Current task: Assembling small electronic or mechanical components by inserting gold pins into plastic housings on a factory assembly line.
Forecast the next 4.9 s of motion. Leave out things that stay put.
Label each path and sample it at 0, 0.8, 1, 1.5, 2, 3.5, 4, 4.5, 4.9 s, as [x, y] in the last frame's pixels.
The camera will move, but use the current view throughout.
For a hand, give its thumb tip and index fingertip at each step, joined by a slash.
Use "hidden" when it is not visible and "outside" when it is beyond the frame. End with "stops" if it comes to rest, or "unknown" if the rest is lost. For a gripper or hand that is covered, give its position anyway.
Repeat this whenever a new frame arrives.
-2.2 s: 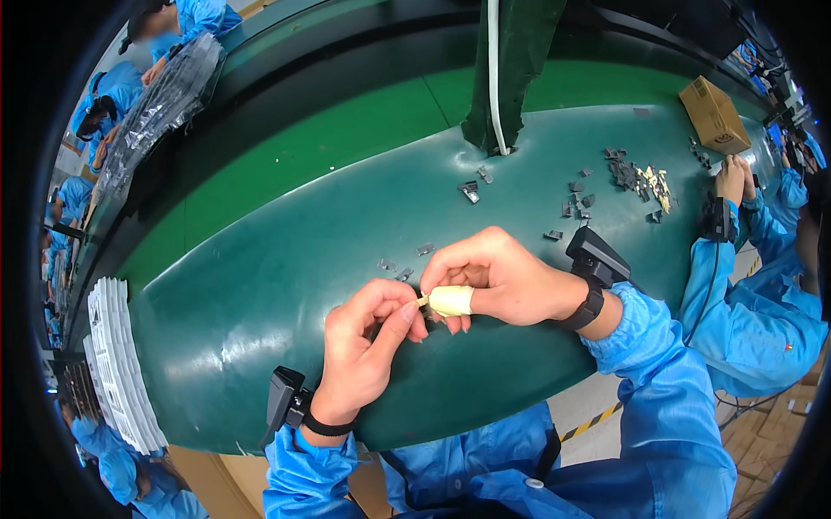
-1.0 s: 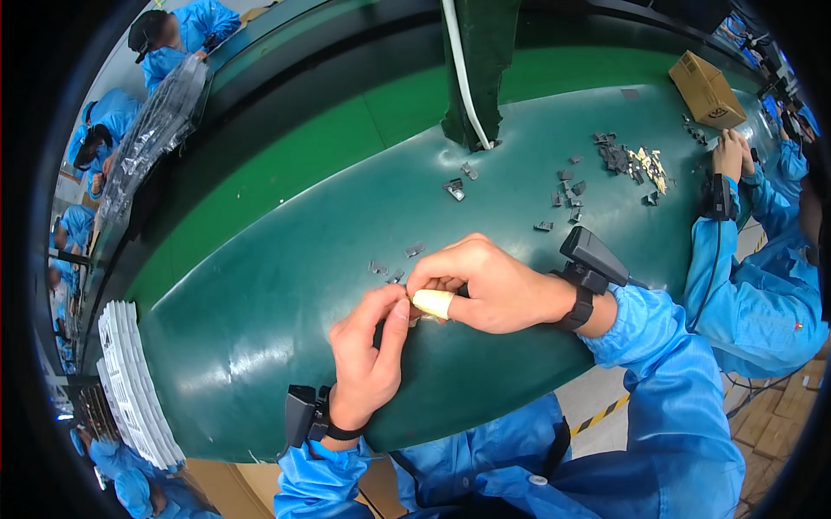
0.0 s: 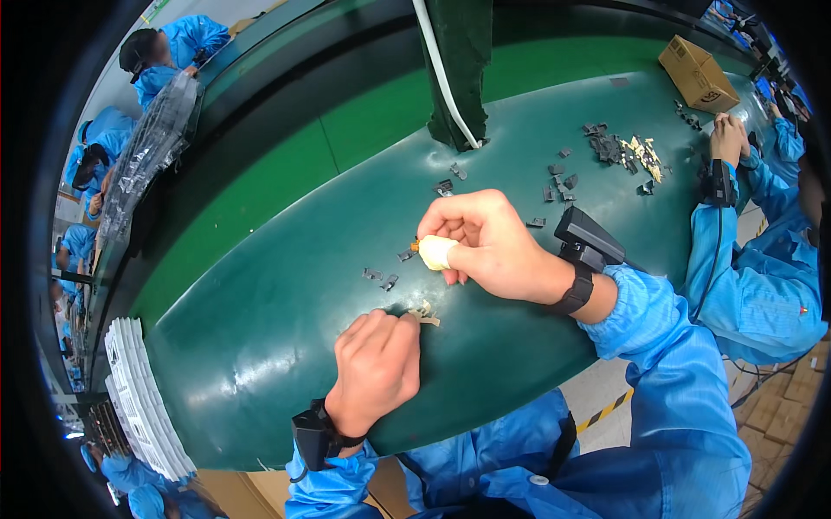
small black component with gold strip: [415, 245] [395, 305] [396, 302] [417, 238] [405, 278] [403, 289] [401, 292] stops
small dark plastic housing: [390, 282] [390, 282] [390, 282] [390, 282] [401, 309] [394, 302] stops
left hand: [408, 336]/[412, 331] [381, 309]/[397, 319] [390, 311]/[400, 308] [380, 302]/[371, 288] [390, 308]/[389, 301] [400, 311]/[389, 296] [398, 314]/[387, 298] [393, 315]/[384, 297] [392, 319]/[385, 302]
right hand: [431, 250]/[432, 255] [420, 307]/[401, 295] [415, 306]/[407, 300] [425, 256]/[422, 248] [416, 282]/[407, 277] [417, 301]/[411, 300] [416, 303]/[411, 298] [414, 306]/[407, 303] [413, 302]/[411, 310]

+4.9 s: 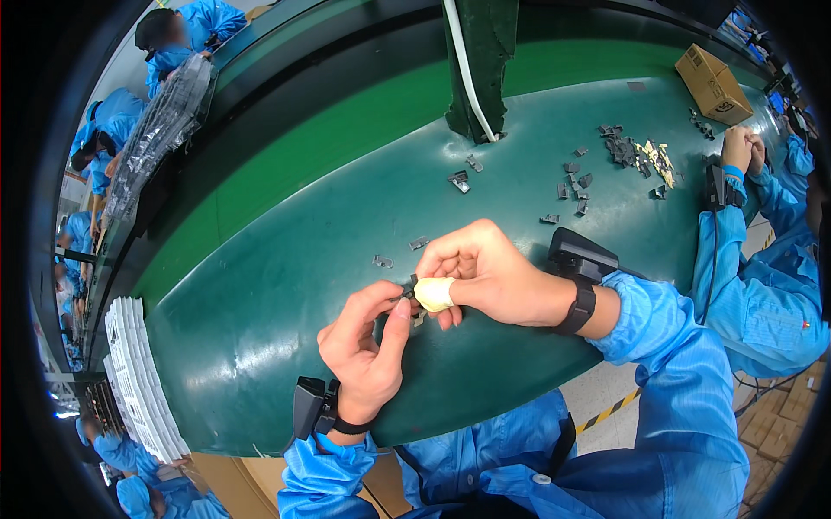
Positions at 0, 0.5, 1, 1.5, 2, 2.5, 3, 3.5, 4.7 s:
small black component with gold strip: [412, 283] [412, 291] [413, 290] [411, 294] [409, 292] [409, 299] [410, 307] [410, 315] [418, 301]
left hand: [403, 306]/[396, 289] [401, 304]/[397, 290] [391, 304]/[397, 286] [394, 305]/[393, 291] [406, 308]/[402, 295] [399, 338]/[399, 307] [385, 350]/[392, 322] [392, 314]/[393, 309] [410, 304]/[411, 296]
right hand: [425, 290]/[423, 298] [426, 294]/[421, 303] [421, 298]/[423, 303] [429, 289]/[427, 293] [425, 316]/[424, 303] [418, 335]/[423, 334] [418, 336]/[419, 342] [421, 323]/[422, 322] [431, 300]/[427, 297]

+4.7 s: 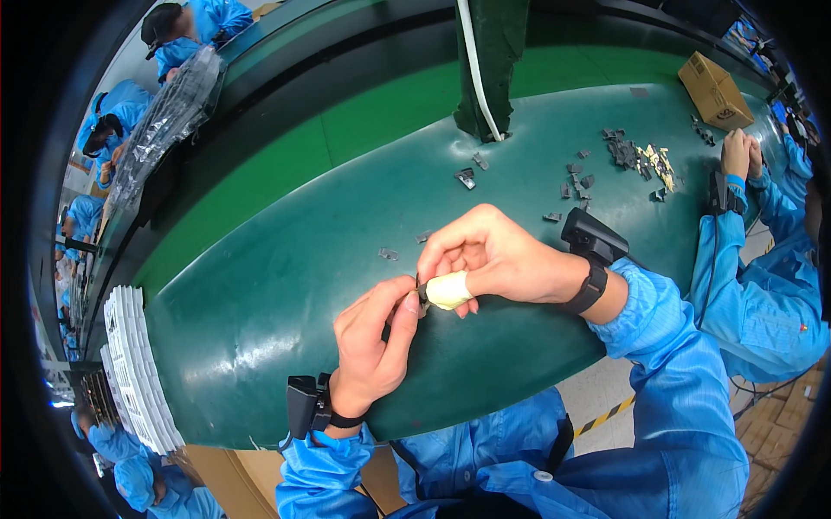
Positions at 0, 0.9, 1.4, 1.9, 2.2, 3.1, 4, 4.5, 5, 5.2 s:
left hand: [414, 296]/[415, 288] [410, 300]/[425, 303] [411, 301]/[428, 302] [410, 301]/[427, 303] [414, 300]/[422, 295] [417, 307]/[409, 290] [413, 305]/[407, 294] [416, 308]/[405, 292] [401, 303]/[392, 290] [397, 296]/[388, 286]
right hand: [435, 292]/[431, 289] [441, 300]/[429, 298] [442, 300]/[431, 299] [444, 299]/[432, 298] [438, 296]/[434, 298] [437, 311]/[434, 307] [440, 310]/[439, 311] [438, 311]/[438, 313] [442, 301]/[435, 303] [440, 285]/[434, 283]

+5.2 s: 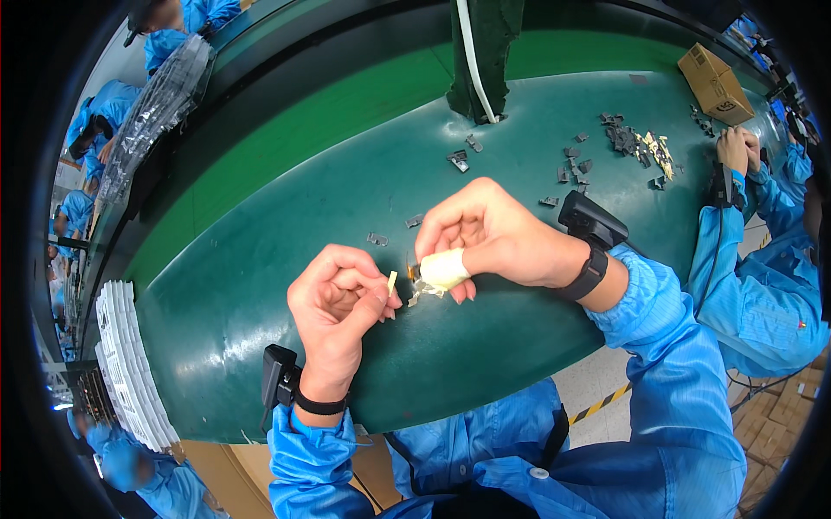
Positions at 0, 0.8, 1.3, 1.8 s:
pale yellow backing strip: [392, 282] [444, 310] stops
left hand: [387, 283]/[376, 273] [401, 300]/[408, 290] [405, 311]/[410, 297] [396, 292]/[391, 276]

